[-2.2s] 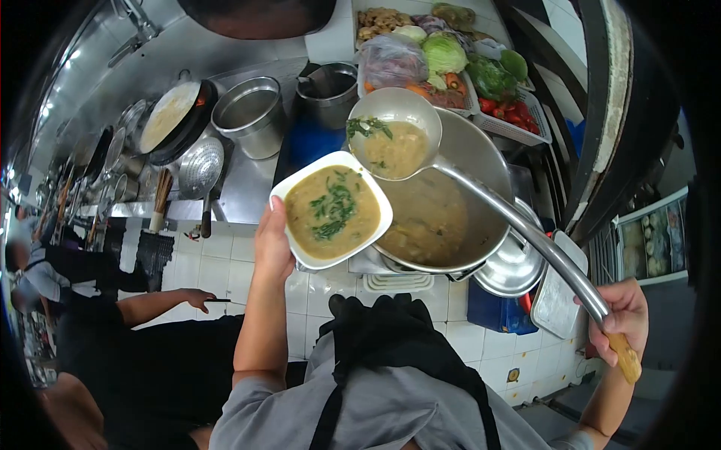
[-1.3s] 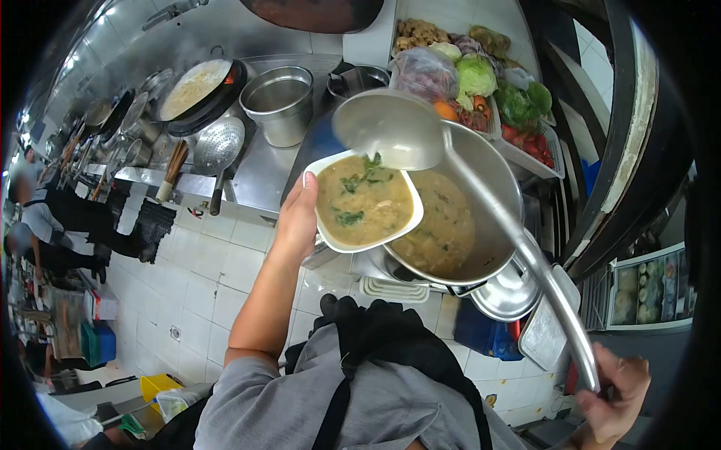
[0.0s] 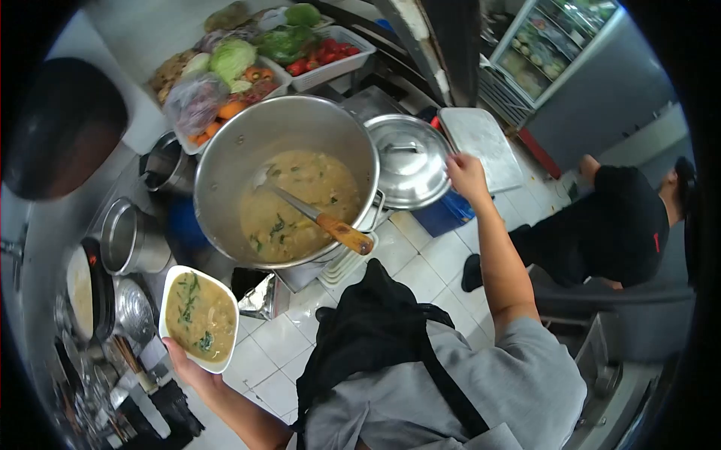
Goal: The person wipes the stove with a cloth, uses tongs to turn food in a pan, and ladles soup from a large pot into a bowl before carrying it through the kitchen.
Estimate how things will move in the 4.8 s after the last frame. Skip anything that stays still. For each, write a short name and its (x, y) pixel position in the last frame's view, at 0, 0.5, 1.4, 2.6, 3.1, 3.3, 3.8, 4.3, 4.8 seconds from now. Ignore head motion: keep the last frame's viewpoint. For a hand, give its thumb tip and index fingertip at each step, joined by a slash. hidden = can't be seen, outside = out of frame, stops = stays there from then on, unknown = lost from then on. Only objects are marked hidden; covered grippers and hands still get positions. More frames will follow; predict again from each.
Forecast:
white square soup bowl: (199, 318) (225, 340) (278, 420) (239, 447) outside outside (275, 447) (283, 407) (300, 379)
long steel ladle with wooden handle: (306, 210) (306, 210) (346, 191) (100, 240) (109, 260) (107, 272) stops
round steel pot lid: (407, 161) (407, 161) (407, 161) (407, 161) (407, 161) (407, 161) (397, 165) (419, 173) (427, 134)
left hand: (164, 335)/(173, 316) (193, 365)/(199, 339) outside/(254, 429) outside outside outside outside (262, 439)/(258, 414) (278, 426)/(273, 400)
right hand: (448, 157)/(446, 159) (401, 105)/(397, 93) (401, 247)/(380, 212) (100, 248)/(105, 253) (90, 245)/(106, 263) (87, 271)/(107, 272) (406, 151)/(407, 135) (409, 158)/(421, 152) (425, 96)/(450, 98)

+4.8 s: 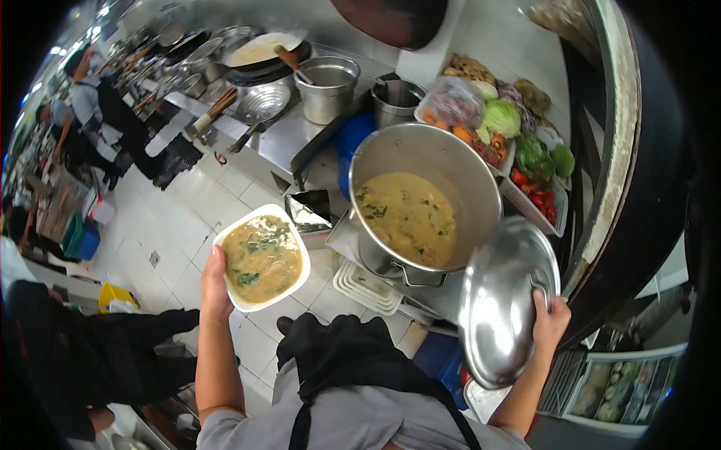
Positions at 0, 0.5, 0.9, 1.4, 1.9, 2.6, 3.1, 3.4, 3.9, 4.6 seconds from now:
white square soup bowl: (261, 258) (244, 283) (194, 272) (118, 243) (83, 215) (63, 210) (41, 200) (32, 200) (22, 206) (17, 256)
round steel pot lid: (509, 301) (406, 204) (283, 214) (148, 187) hidden hidden hidden hidden hidden hidden
left hand: (213, 243)/(235, 237) (198, 280)/(214, 267) (155, 269)/(170, 259) (96, 242)/(108, 234) (67, 224)/(75, 219) (52, 221)/(58, 219) (32, 210)/(38, 208) (24, 208)/(28, 208) (19, 213)/(20, 212) (14, 257)/(17, 254)
right hand: (539, 290)/(546, 311) (435, 156)/(459, 165) (399, 161)/(410, 136) (309, 249)/(314, 246) (225, 191)/(229, 192) (173, 173)/(177, 174) (110, 168)/(112, 167) (85, 185)/(87, 185) (107, 178)/(111, 177) (68, 222)/(71, 221)

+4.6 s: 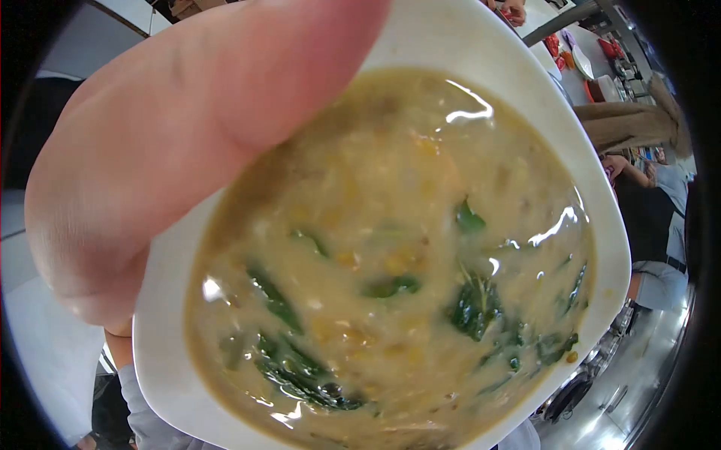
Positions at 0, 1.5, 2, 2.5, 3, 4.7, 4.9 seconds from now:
white square soup bowl: (383, 242) outside outside outside outside outside outside
left hand: (420, 105)/(471, 139) outside outside outside outside outside outside
right hand: (461, 246)/(462, 244) (412, 119)/(411, 126) (385, 128)/(381, 135) (378, 81)/(370, 86) (355, 32)/(352, 41) (521, 35)/(520, 36) (546, 30)/(545, 32)

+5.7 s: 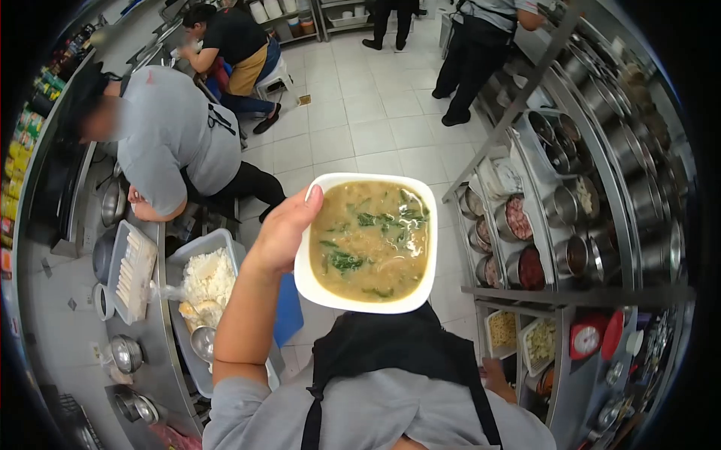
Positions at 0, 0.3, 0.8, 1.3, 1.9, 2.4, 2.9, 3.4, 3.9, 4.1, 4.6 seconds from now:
white square soup bowl: (366, 242) (361, 91) outside outside outside outside outside outside outside outside outside
left hand: (317, 182)/(346, 184) (300, 39)/(328, 50) outside outside outside outside outside outside outside outside outside
right hand: (483, 355)/(480, 358) (480, 228)/(479, 231) (456, 240)/(450, 246) (453, 168)/(450, 176) (440, 88)/(441, 92) (417, 82)/(418, 89) (419, 18)/(420, 21) (423, 22)/(423, 25) (438, 9)/(439, 11) outside (450, 30)/(445, 31)

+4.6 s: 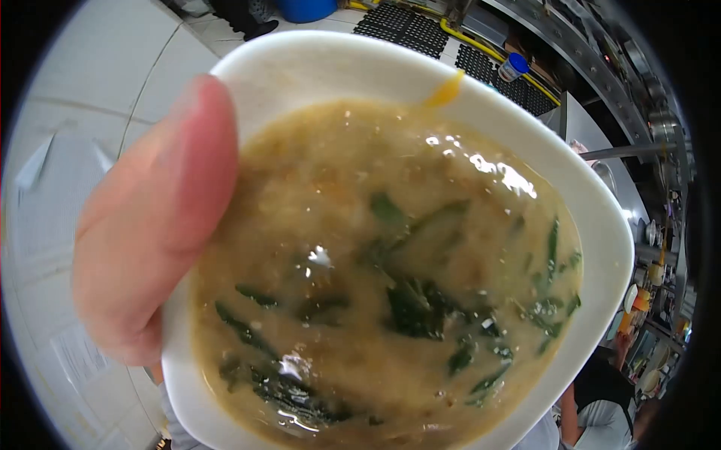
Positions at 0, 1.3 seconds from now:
white square soup bowl: (392, 254) outside
left hand: (188, 198)/(198, 90) outside
right hand: (471, 276)/(461, 281) (463, 175)/(460, 183)

